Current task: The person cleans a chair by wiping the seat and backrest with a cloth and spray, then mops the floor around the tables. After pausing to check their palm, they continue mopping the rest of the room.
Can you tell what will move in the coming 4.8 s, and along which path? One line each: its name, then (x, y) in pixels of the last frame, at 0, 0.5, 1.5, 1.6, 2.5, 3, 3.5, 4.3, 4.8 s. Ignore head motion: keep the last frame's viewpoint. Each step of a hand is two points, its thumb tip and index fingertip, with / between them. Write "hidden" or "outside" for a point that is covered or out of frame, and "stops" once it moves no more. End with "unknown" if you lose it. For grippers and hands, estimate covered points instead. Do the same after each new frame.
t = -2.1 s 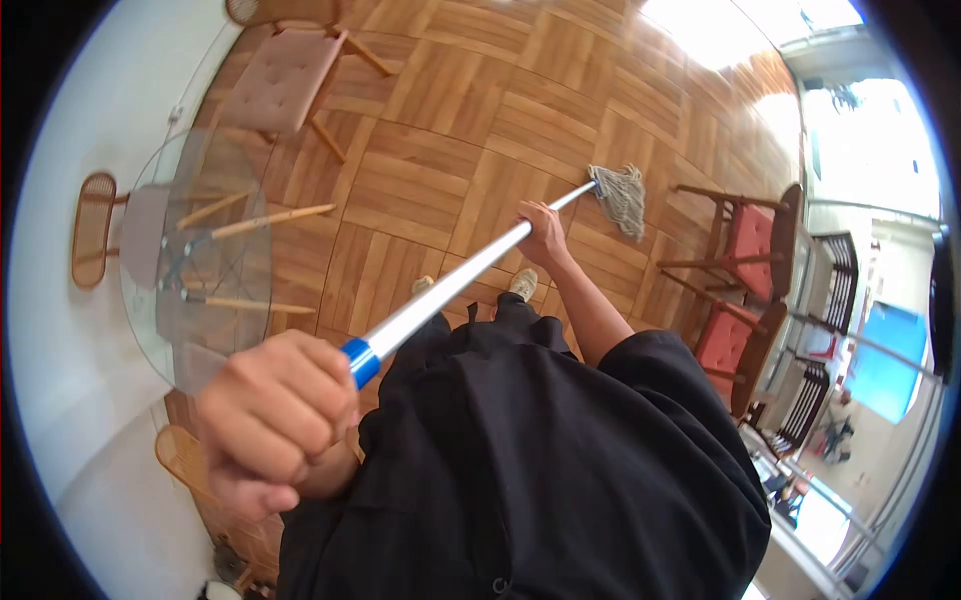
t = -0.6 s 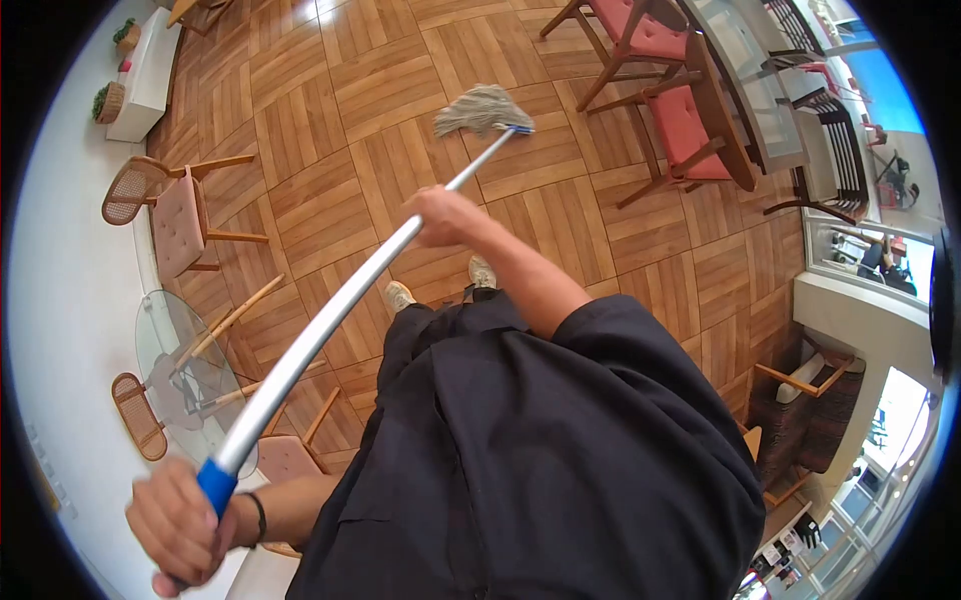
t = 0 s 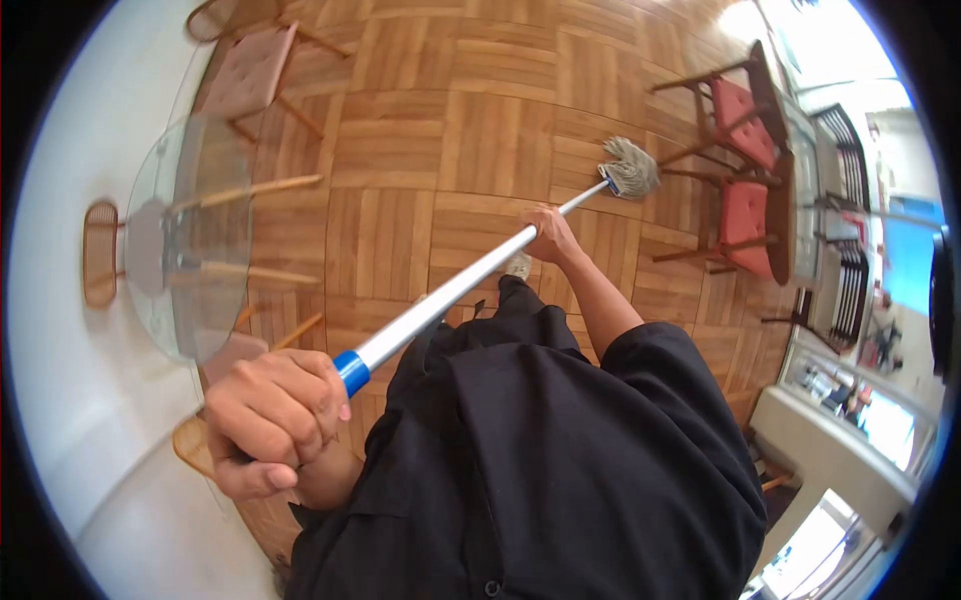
string mop with silver and blue handle: (520, 240) (251, 381) (576, 377) (622, 373) (343, 491) (305, 548) (485, 519) (546, 547) (334, 577)
left hand: (293, 482)/(274, 462) outside outside outside/(487, 595) outside outside outside outside outside
right hand: (522, 238)/(532, 234) (308, 323)/(306, 316) (534, 338)/(535, 334) (579, 323)/(580, 321) (368, 398)/(370, 397) (317, 483)/(314, 481) (465, 466)/(464, 460) (544, 457)/(553, 463) (338, 500)/(338, 499)

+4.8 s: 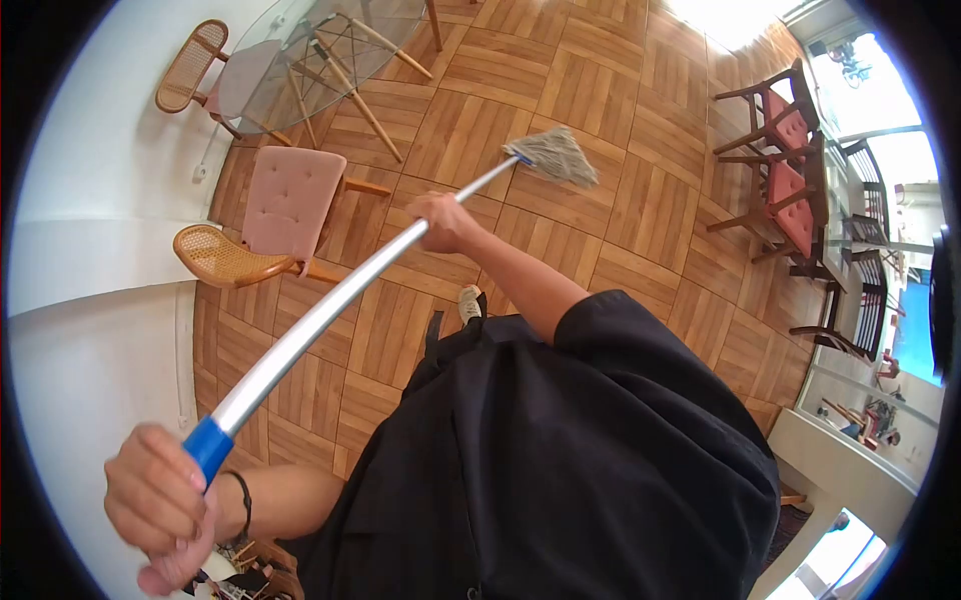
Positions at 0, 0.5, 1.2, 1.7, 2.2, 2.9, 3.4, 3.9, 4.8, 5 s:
string mop with silver and blue handle: (414, 231) (588, 305) (772, 376) (764, 331) (801, 331) (827, 330) (760, 373) (761, 367) (813, 337) (790, 339)
left hand: (158, 585)/(180, 546) outside (787, 427)/(765, 422) (789, 372)/(739, 347) unknown
right hand: (419, 233)/(420, 229) (444, 306)/(445, 302) (720, 345)/(728, 344) (682, 288)/(684, 293) unknown

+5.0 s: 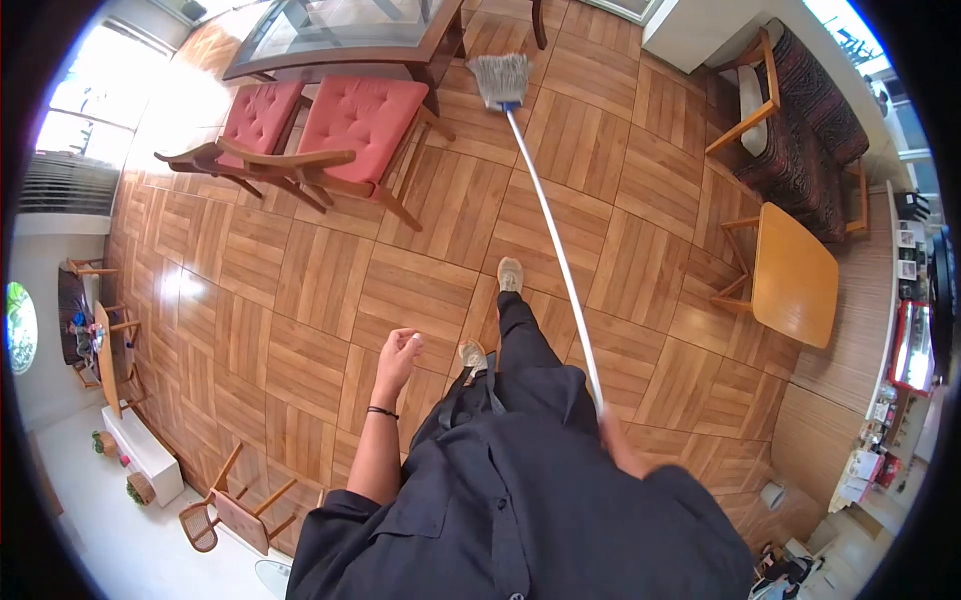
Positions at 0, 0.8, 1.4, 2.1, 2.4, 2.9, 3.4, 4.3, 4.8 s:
string mop with silver and blue handle: (559, 247) (547, 214) (539, 276) (581, 149) (575, 125) stops
left hand: (416, 335)/(414, 333) (329, 283)/(392, 246) (313, 300)/(402, 247) (376, 4)/outside (439, 24)/(505, 19) (506, 15)/(562, 28) (468, 23)/(535, 24) (454, 21)/(516, 22) (443, 21)/(510, 19)
right hand: (594, 403)/(593, 410) (590, 307)/(593, 326) (597, 488)/(598, 503) (616, 201)/(610, 223) (606, 174)/(604, 185) (556, 79)/(564, 67) (543, 73)/(550, 71) (527, 78)/(534, 68) (527, 71)/(533, 66)

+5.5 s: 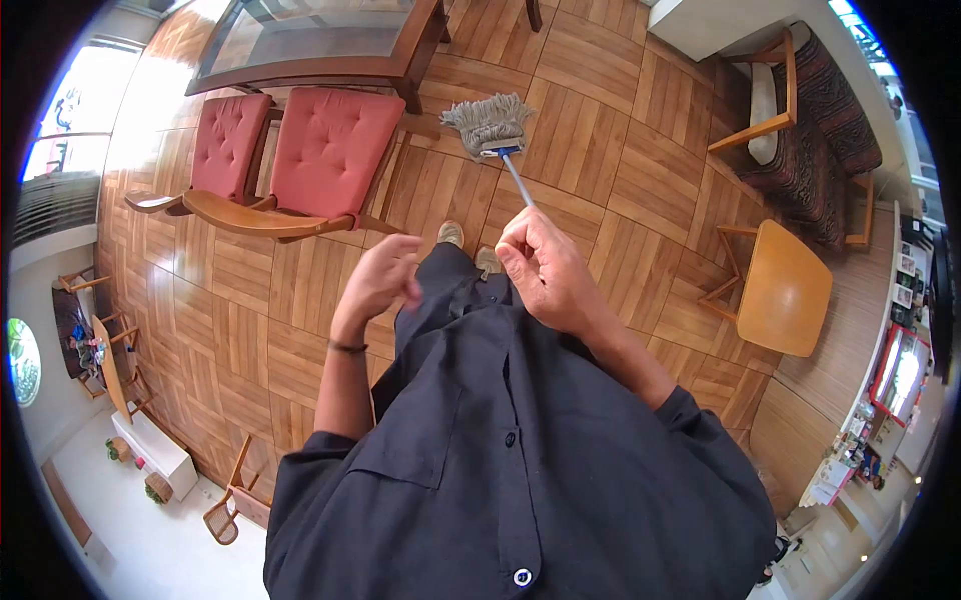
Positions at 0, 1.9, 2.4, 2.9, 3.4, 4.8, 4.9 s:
string mop with silver and blue handle: (527, 201) (326, 246) (342, 539) (297, 552) (328, 377) (610, 323) (625, 319)
right hand: (499, 249)/(509, 251) (424, 396)/(447, 318) (342, 400)/(352, 386) (306, 486)/(322, 480) (363, 301)/(378, 300) unknown

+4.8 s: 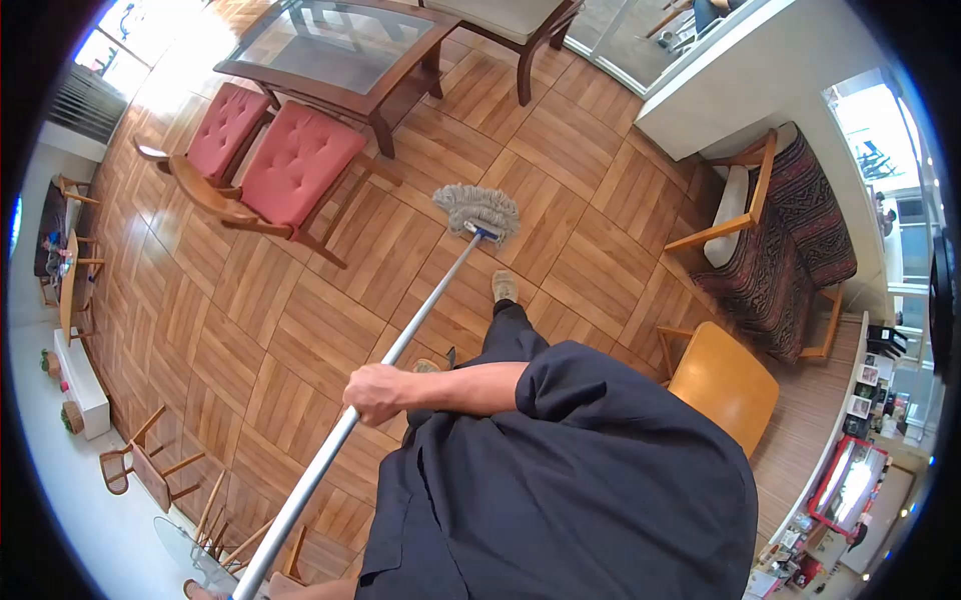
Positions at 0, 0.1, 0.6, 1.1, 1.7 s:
string mop with silver and blue handle: (378, 341) (394, 344) (592, 159) (459, 354) (511, 309)

